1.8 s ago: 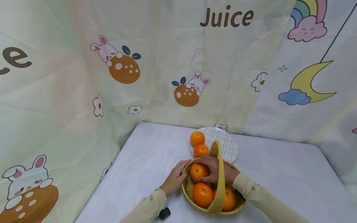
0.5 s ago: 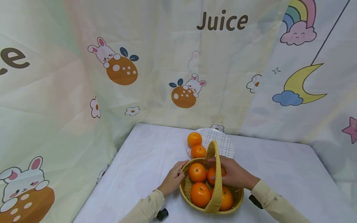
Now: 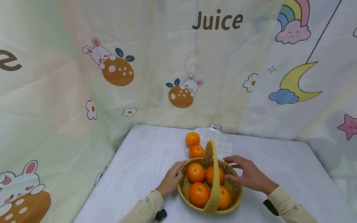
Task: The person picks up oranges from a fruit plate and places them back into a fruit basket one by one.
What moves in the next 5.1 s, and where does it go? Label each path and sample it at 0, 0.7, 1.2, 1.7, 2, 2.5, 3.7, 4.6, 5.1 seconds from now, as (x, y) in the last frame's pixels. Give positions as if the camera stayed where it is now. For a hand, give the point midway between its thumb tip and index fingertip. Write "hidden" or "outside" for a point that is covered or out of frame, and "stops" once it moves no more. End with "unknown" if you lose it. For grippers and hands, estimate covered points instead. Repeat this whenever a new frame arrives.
yellowish orange: (192, 139) (192, 139) (192, 139) (192, 139) (192, 139) (193, 139) (193, 139) (207, 136) (223, 140)
right hand: (226, 170) (225, 158) (217, 139) (204, 132) (198, 133) (195, 136) (193, 137) (208, 134) (224, 138)

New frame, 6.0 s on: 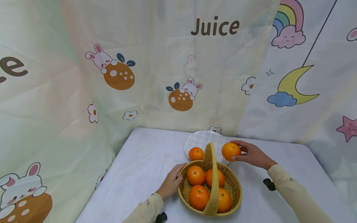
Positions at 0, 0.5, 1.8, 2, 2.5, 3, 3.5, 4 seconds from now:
yellowish orange: (231, 152) (232, 167) (214, 176) (210, 177) (206, 178) stops
right hand: (233, 151) (234, 166) (215, 175) (211, 176) (207, 176) stops

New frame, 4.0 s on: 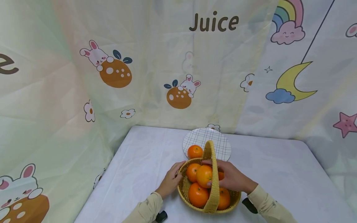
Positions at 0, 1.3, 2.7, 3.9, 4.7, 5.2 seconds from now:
deep orange-colored orange: (195, 152) (195, 152) (195, 152) (195, 152) (196, 151) (209, 146)
right hand: (206, 173) (234, 172) (216, 147) (197, 150) (197, 150) (210, 147)

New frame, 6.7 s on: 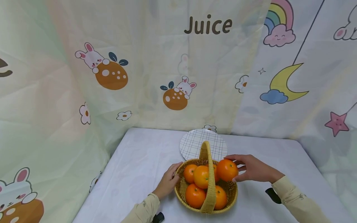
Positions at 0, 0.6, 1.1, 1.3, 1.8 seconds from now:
deep orange-colored orange: (226, 170) (226, 178) stops
right hand: (229, 170) (229, 177) stops

